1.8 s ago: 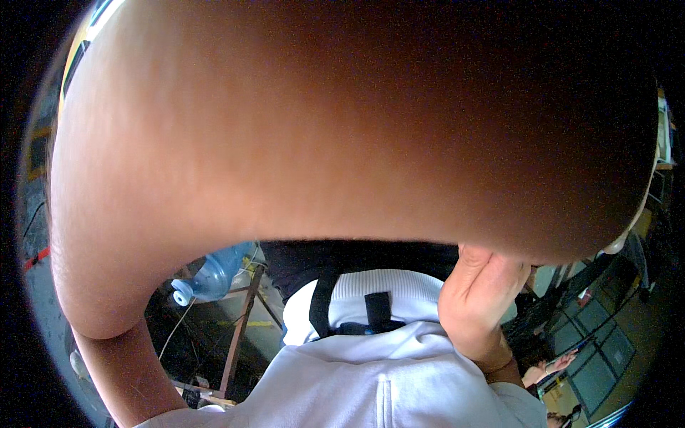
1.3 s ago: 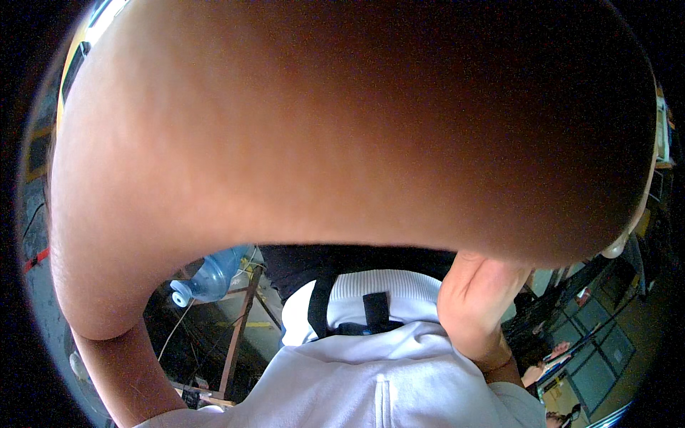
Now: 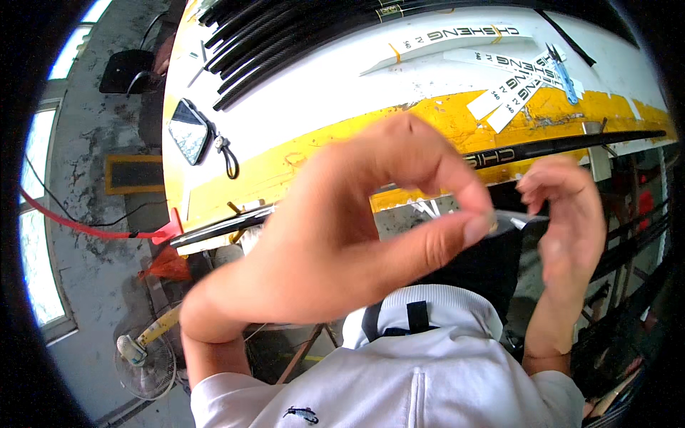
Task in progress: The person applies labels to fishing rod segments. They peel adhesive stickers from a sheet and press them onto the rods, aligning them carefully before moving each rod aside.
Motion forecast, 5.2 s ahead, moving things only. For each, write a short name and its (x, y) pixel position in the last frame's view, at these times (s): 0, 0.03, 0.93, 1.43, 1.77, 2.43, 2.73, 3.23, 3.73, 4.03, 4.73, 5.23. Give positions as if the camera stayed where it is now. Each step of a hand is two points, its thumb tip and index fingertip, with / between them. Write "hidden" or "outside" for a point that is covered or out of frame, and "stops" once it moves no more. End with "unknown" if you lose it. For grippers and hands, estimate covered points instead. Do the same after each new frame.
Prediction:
black fishing rod segment with gold lettering: (476, 160) (476, 160) (476, 160) (557, 227) (598, 220) (584, 246) (587, 245) (573, 237) (556, 221) (566, 202) (535, 247) (494, 224)
clear sticker with gold letters: (516, 219) (512, 231) (439, 418) stops
left hand: (471, 242)/(468, 217) (471, 259)/(468, 236) (357, 280)/(336, 210) (350, 307)/(348, 272) (435, 349)/(433, 316) (426, 364)/(423, 339) (426, 367)/(421, 342) (426, 351)/(427, 334) (424, 352)/(418, 337) (418, 353)/(410, 334) (399, 349)/(392, 319) (324, 319)/(307, 295)
right hand: (533, 242)/(534, 174) (529, 253)/(532, 179) (507, 191)/(488, 173) (613, 186)/(578, 142) (474, 325)/(490, 289) (494, 329)/(508, 311) (501, 337)/(507, 316) (497, 303)/(507, 288) (472, 298)/(494, 287) (438, 312)/(466, 303) (624, 163)/(644, 136) (623, 137)/(620, 110)

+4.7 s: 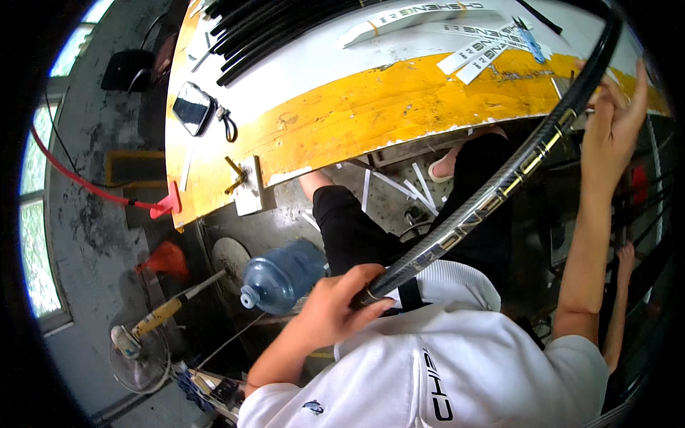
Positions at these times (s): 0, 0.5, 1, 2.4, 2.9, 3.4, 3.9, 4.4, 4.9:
black fishing rod segment with gold lettering: (514, 173) (468, 152) (408, 115) (387, 113) stops
clear sticker with gold letters: (436, 387) (436, 387) (436, 387) hidden (427, 241) (413, 253) (410, 241) (407, 232) (425, 186)
left hand: (390, 304)/(381, 269) (310, 262)/(293, 231) (257, 186)/(247, 161) (321, 277)/(372, 282) (412, 244)/(408, 234) (408, 259)/(397, 233) (357, 251)/(366, 244) (361, 242)/(361, 242) (375, 201)/(363, 197)
right hand: (593, 100)/(609, 74) (593, 85)/(582, 56) (545, 92)/(537, 70) (502, 156)/(489, 140) (425, 239)/(425, 216) (433, 243)/(437, 230) (459, 215)/(464, 216) (456, 213)/(459, 212) (464, 174)/(470, 159)

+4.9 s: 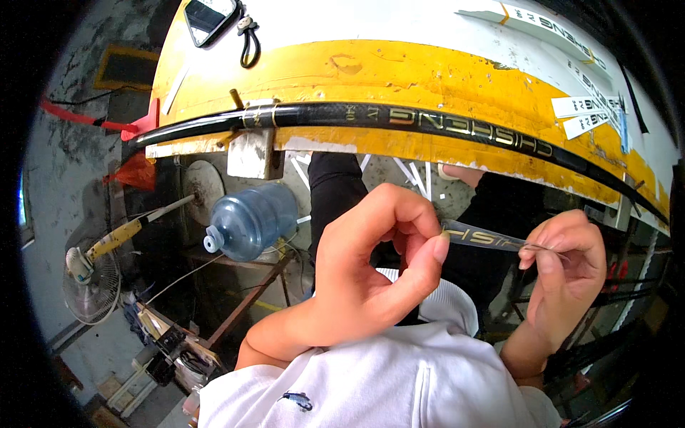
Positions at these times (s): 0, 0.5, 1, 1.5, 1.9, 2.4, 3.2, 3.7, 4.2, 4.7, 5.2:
clear sticker with gold letters: (495, 240) (514, 162) (508, 157) (505, 163) (503, 165) (503, 168) (503, 169) (505, 171) (502, 167) (499, 166) (496, 165)
left hand: (442, 245)/(430, 234) (469, 154)/(449, 157) (453, 168)/(445, 160) (454, 173)/(443, 163) (456, 172)/(445, 163) (456, 171)/(445, 164) (457, 174)/(446, 164) (455, 175)/(446, 162) (452, 173)/(444, 163) (453, 168)/(443, 161) (451, 162)/(442, 158)
right hand: (538, 248)/(555, 240) (564, 180)/(591, 153) (547, 172)/(577, 142) (544, 178)/(570, 145) (546, 176)/(574, 143) (541, 176)/(577, 139) (546, 174)/(578, 139) (552, 175)/(583, 143) (544, 171)/(575, 142) (541, 180)/(569, 138) (535, 176)/(567, 137)

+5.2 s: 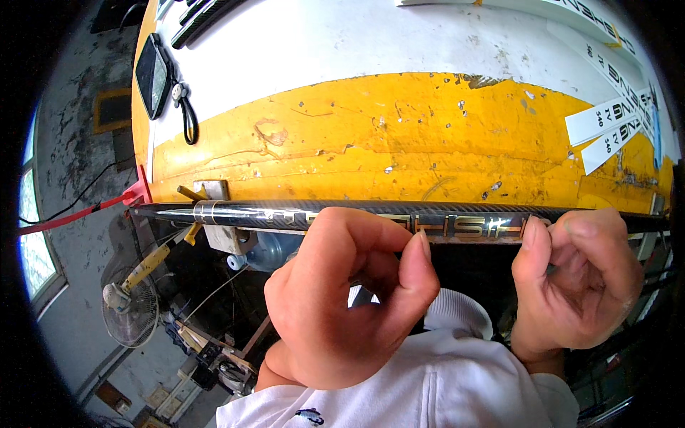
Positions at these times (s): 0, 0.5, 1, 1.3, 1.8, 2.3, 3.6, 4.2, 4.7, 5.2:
clear sticker with gold letters: (475, 227) (476, 227) (474, 226) (475, 227) (475, 227) (476, 226) (490, 224) (489, 227) (477, 262) (490, 355)
left hand: (407, 240)/(389, 247) (412, 238)/(390, 247) (414, 237)/(388, 245) (412, 235)/(386, 246) (410, 234)/(383, 246) (411, 235)/(385, 245) (404, 235)/(379, 241) (401, 237)/(376, 243) (403, 243)/(375, 242) outside/(306, 324)
right hand: (531, 234)/(573, 218) (530, 232)/(574, 217) (529, 233)/(570, 216) (529, 231)/(567, 214) (528, 230)/(568, 216) (525, 232)/(569, 214) (553, 275)/(571, 252) (557, 255)/(575, 226) (528, 322)/(563, 330) (495, 360)/(530, 373)

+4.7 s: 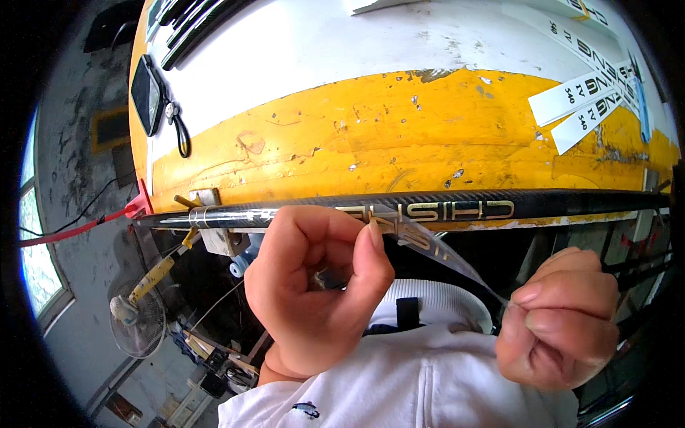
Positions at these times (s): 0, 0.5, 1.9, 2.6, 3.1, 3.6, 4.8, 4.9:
clear sticker with gold letters: (441, 249) (464, 343) (464, 217) (459, 214) stops
left hand: (373, 236)/(346, 236) outside/(260, 296) (426, 230)/(399, 236) (422, 230)/(396, 238) (427, 229)/(395, 239) (426, 229)/(395, 239) (429, 224)/(395, 239) (431, 224)/(395, 237)
right hand: (504, 309)/(535, 316) (474, 349)/(503, 361) (522, 219)/(550, 203) (518, 223)/(557, 195) (521, 224)/(558, 196) (521, 221)/(571, 191) (523, 222)/(571, 195) (524, 224)/(567, 199)

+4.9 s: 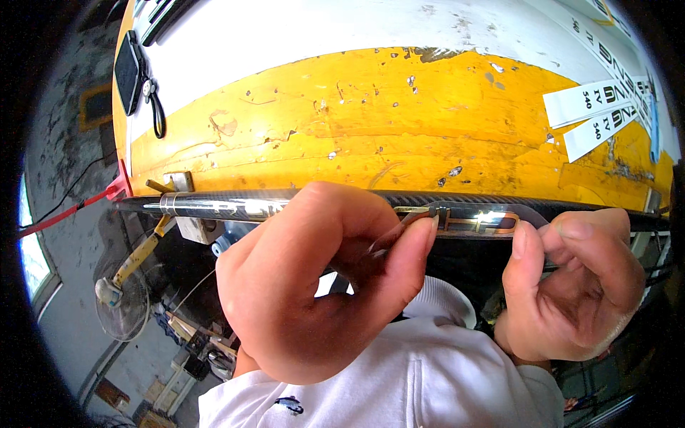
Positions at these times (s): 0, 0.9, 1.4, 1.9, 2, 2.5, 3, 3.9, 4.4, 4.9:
left hand: (420, 227)/(377, 241) (410, 226)/(375, 240) (411, 223)/(377, 236) (383, 218)/(351, 233) (379, 218)/(350, 232) (389, 224)/(349, 240) (390, 223)/(351, 240) (389, 224)/(350, 242) (366, 213)/(341, 232) (246, 216)/(242, 188)
right hand: (523, 232)/(579, 217) (495, 267)/(485, 239) (476, 256)/(489, 199) (473, 248)/(497, 189) (474, 250)/(489, 189) (479, 247)/(500, 189) (473, 246)/(478, 188) (489, 244)/(492, 199) (485, 248)/(502, 199) (470, 251)/(476, 196)

